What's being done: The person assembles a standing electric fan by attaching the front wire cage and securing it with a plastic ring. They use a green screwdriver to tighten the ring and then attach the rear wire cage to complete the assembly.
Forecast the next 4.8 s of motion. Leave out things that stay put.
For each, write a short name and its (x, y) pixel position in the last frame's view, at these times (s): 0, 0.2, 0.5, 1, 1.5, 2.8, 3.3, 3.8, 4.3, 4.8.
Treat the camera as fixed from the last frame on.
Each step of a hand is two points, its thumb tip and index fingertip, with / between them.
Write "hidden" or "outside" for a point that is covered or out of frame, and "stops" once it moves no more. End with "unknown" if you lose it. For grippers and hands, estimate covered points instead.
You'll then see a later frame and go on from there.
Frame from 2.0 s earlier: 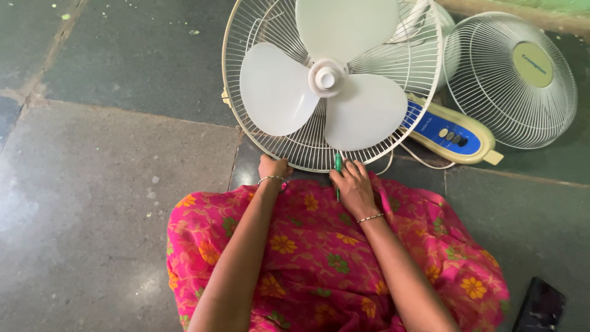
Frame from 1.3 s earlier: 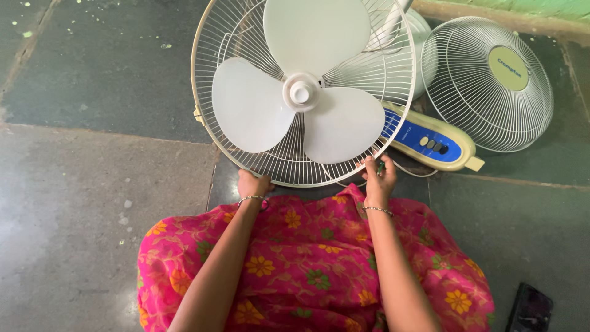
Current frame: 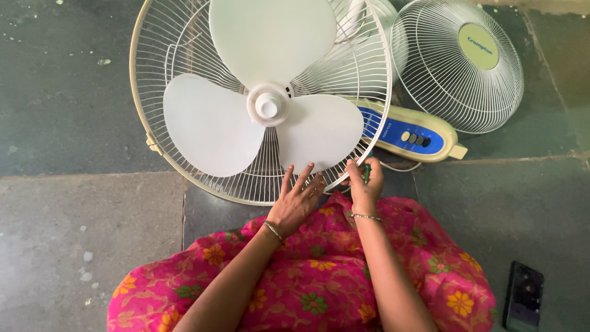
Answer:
green screwdriver: (367, 174) (367, 171) (374, 162) (397, 125) (400, 93) outside outside outside outside outside
fan head with blades, rear cage, rim ring and control panel: (267, 106) (268, 106) (268, 107) (268, 105) (269, 108) (278, 112) (281, 112) (268, 107) (263, 102) (259, 102)
left hand: (306, 203)/(324, 183) (308, 201)/(323, 181) (306, 201)/(323, 182) (306, 198)/(325, 180) (312, 197)/(324, 182) (204, 114)/(203, 93) (180, 111)/(175, 90) (166, 108)/(159, 88) (149, 103)/(137, 82) (122, 104)/(102, 83)
right hand: (349, 162)/(355, 162) (350, 162)/(357, 164) (359, 155)/(363, 154) (377, 117)/(385, 121) (384, 82)/(390, 88) outside outside outside outside outside

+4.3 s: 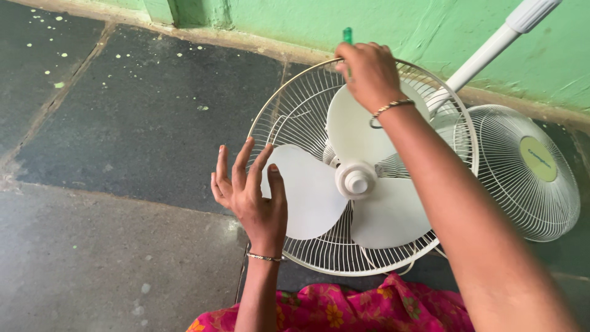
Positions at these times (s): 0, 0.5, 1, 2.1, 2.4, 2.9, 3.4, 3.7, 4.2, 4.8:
green screwdriver: (348, 51) (297, 69) (296, 68) (242, 168) (310, 211) (410, 259) (514, 292) (522, 280) (516, 257) (527, 253)
fan head with blades, rear cage, rim ring and control panel: (357, 182) (353, 181) (352, 181) (353, 182) (360, 172) (368, 197) stops
left hand: (272, 166)/(272, 150) (250, 163)/(244, 144) (245, 167)/(234, 152) (246, 185)/(240, 169) (256, 186)/(241, 180) (308, 230)/(278, 198) (397, 301)/(430, 275) (467, 284)/(506, 262) (493, 244)/(485, 214) (492, 200)/(457, 172)
right hand: (339, 65)/(340, 60) (298, 79)/(298, 82) (296, 78)/(299, 84) (251, 179)/(239, 169) (309, 232)/(299, 214) (393, 271)/(399, 248) (486, 286)/(511, 276) (497, 268)/(519, 264) (494, 249)/(513, 243) (515, 245)/(521, 239)

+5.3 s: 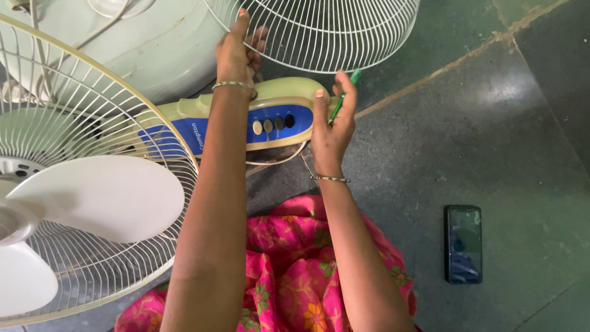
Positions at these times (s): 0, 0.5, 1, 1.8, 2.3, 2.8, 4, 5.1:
green screwdriver: (343, 96) (371, 104) (395, 110) (349, 68) (345, 62) (347, 65) (354, 68) (349, 76)
front wire cage with Crompton badge: (313, 15) (288, 15) (278, 33) (282, 45) (285, 47) (280, 64) (284, 55) (286, 62)
left hand: (244, 14)/(248, 23) (233, 14)/(237, 23) (256, 105)/(262, 116) (282, 117)/(251, 80) (290, 85)/(269, 44) (301, 147)/(276, 113) (264, 69)/(230, 33) (278, 150)/(233, 119)
right hand: (320, 91)/(340, 72) (380, 90)/(384, 83) (380, 82)/(410, 95) (297, 76)/(344, 49) (315, 76)/(334, 47) (311, 72)/(348, 45) (316, 67)/(346, 57) (322, 75)/(338, 70)

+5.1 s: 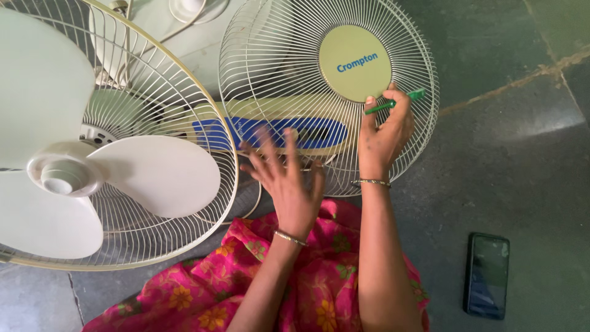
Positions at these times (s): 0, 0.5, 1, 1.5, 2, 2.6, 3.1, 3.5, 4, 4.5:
green screwdriver: (395, 102) (408, 111) (411, 109) (411, 108) (421, 117) (397, 109) (420, 114) (438, 129) (444, 124) (422, 114)
left hand: (318, 163)/(284, 130) (330, 144)/(334, 116) (337, 90)/(333, 92) (321, 72)/(343, 73) (329, 77)/(355, 62) (305, 72)/(362, 69) (340, 86)/(377, 84) (345, 94)/(370, 84) (346, 92)/(372, 81) (373, 124)/(363, 83)
right hand: (368, 98)/(384, 96) (402, 94)/(407, 96) (404, 93)/(411, 92) (402, 95)/(411, 91) (424, 98)/(421, 90) (380, 92)/(387, 77) (400, 94)/(403, 90) (455, 110)/(457, 104) (508, 126)/(453, 116) (411, 101)/(416, 89)

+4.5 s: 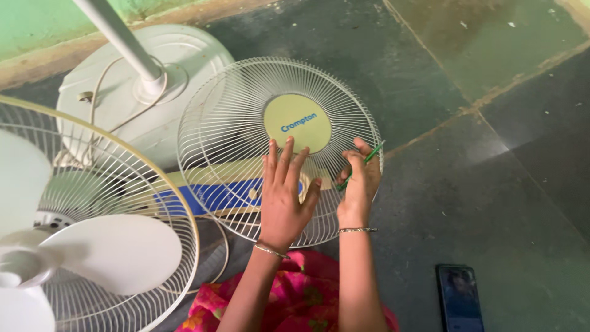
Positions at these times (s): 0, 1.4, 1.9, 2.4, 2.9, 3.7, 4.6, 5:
green screwdriver: (363, 163) (385, 178) (391, 192) (392, 204) (391, 212) (396, 227) (296, 270) (237, 253)
front wire cage with Crompton badge: (286, 141) (297, 135) (290, 127) (297, 130) (310, 126) (307, 148) (98, 265) (60, 261)
left hand: (318, 180)/(304, 148) (299, 193)/(226, 185) (281, 181)/(214, 181) (276, 184)/(216, 176) (276, 191)/(215, 174) (222, 292)/(130, 289) outside outside
right hand: (352, 154)/(355, 143) (378, 177)/(383, 167) (380, 185)/(372, 178) (381, 186)/(370, 178) (382, 191)/(373, 177) (393, 216)/(376, 207) (284, 256)/(263, 258) (218, 250)/(204, 244)

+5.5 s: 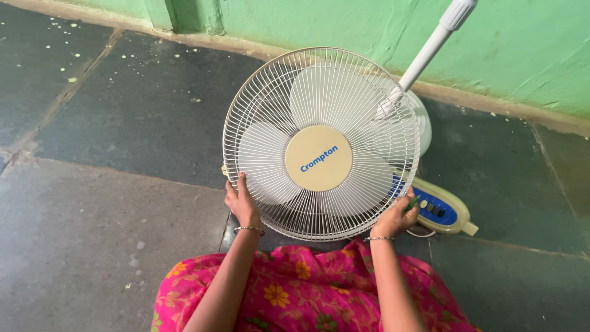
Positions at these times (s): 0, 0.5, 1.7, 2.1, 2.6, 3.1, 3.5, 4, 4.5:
green screwdriver: (411, 204) (407, 197) (385, 194) (387, 193) (405, 168) (400, 160) (301, 201) (241, 160) (242, 160)
front wire cage with Crompton badge: (319, 152) (320, 153) (328, 153) (329, 151) (341, 136) (345, 130) (342, 128) stops
fan head with blades, rear cage, rim ring and control panel: (314, 148) (317, 149) (323, 150) (324, 149) (330, 132) (334, 130) (330, 130) stops
left hand: (241, 173)/(227, 180) (244, 174)/(236, 180) (243, 183)/(240, 185) (236, 188)/(243, 190) (245, 180)/(249, 175) (251, 170)/(257, 170) (251, 168)/(253, 171) (252, 168)/(256, 169) (254, 167)/(256, 167)
right hand: (411, 195)/(408, 185) (400, 194)/(410, 186) (377, 188)/(393, 169) (379, 186)/(395, 169) (395, 165)/(408, 149) (390, 155)/(403, 142) (297, 199)/(303, 166) (253, 163)/(241, 124) (256, 161)/(252, 135)

